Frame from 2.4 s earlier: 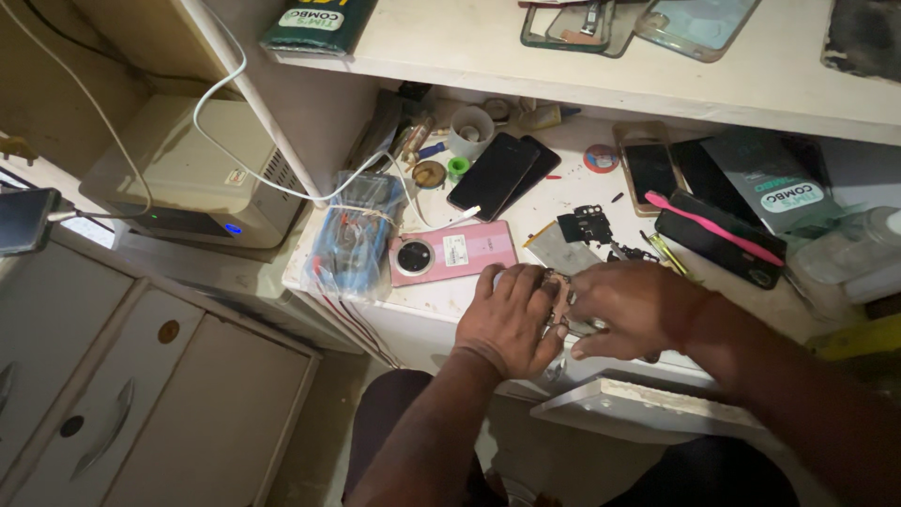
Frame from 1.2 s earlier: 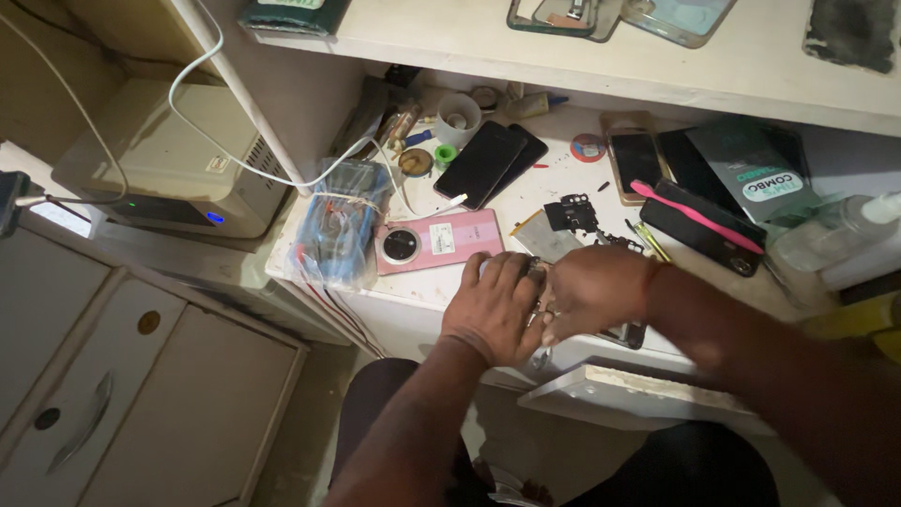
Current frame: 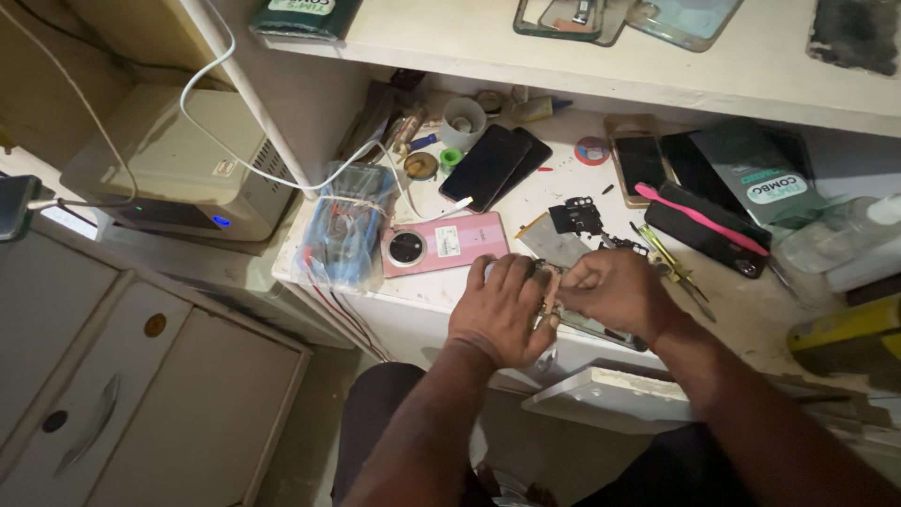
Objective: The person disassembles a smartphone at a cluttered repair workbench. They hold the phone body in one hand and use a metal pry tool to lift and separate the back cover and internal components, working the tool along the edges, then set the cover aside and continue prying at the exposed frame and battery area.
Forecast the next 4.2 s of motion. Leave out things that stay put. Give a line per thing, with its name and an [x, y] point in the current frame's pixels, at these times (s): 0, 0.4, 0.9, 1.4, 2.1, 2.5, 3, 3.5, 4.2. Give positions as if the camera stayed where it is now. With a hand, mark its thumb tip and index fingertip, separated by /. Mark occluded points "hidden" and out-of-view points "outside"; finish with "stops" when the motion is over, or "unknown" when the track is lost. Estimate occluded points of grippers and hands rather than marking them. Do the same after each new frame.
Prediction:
opened smartphone body with orange flex cables: [580, 313] [564, 299] [564, 299] [589, 305] [622, 282] [592, 316] [608, 378] [577, 372] [574, 337]
left hand: [551, 319]/[537, 267] [548, 320]/[535, 271] [543, 324]/[535, 272] [547, 320]/[538, 265] [527, 280]/[494, 222] [598, 316]/[571, 290] [607, 370]/[601, 343] [563, 302]/[577, 327] [573, 326]/[579, 297]
right hand: [561, 295]/[567, 294] [557, 310]/[566, 296] [550, 299]/[556, 284] [604, 352]/[624, 292] [615, 323]/[662, 271] [588, 360]/[640, 308] [616, 312]/[610, 301] [604, 311]/[599, 301] [611, 296]/[605, 284]

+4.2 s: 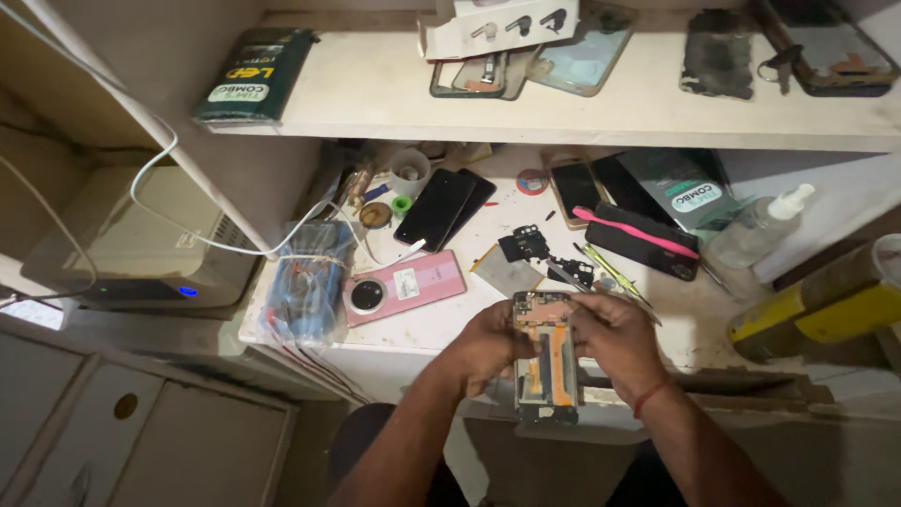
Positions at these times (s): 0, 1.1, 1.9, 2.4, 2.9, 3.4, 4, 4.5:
opened smartphone body with orange flex cables: [545, 358] [546, 374] [549, 364] [547, 361] [544, 353] [503, 305] [519, 294] [523, 295]
flat silver phone battery: [505, 272] [496, 267] [568, 263] [574, 304] [558, 302] [525, 276] stops
left hand: [541, 347]/[544, 318] [543, 368]/[549, 331] [532, 354]/[532, 319] [527, 350]/[529, 320] [516, 344]/[517, 322] [495, 310]/[471, 279] [486, 312]/[474, 289] [531, 341]/[514, 296]
right hand: [574, 313]/[567, 302] [500, 298]/[518, 275] [594, 260]/[600, 271] [601, 298]/[602, 288] [580, 304]/[573, 297] [560, 308]/[559, 280] [544, 341]/[559, 281] [654, 312]/[657, 303]

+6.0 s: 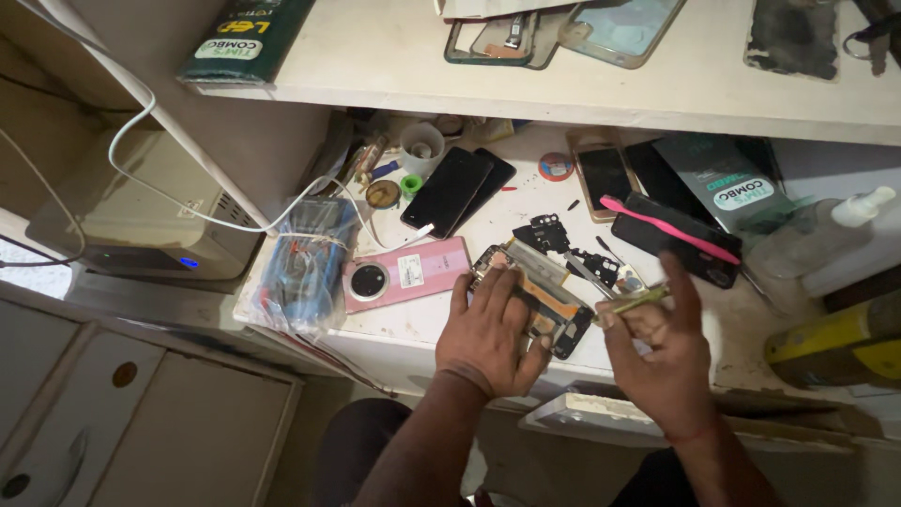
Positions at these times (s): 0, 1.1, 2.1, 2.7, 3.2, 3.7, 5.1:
yellow-green precision screwdriver: [635, 300] [606, 300] [604, 295] [602, 290] [603, 292] [607, 281] [612, 272]
left hand: [540, 344]/[518, 304] [540, 342]/[532, 292] [544, 339]/[536, 293] [546, 339]/[539, 293] [552, 335]/[539, 289] [545, 334]/[539, 284] [544, 334]/[539, 281]
right hand: [611, 321]/[672, 257] [573, 302]/[576, 266] [581, 303]/[577, 257] [587, 307]/[589, 256] [594, 301]/[592, 245] [607, 287]/[610, 241] [608, 283]/[621, 234]

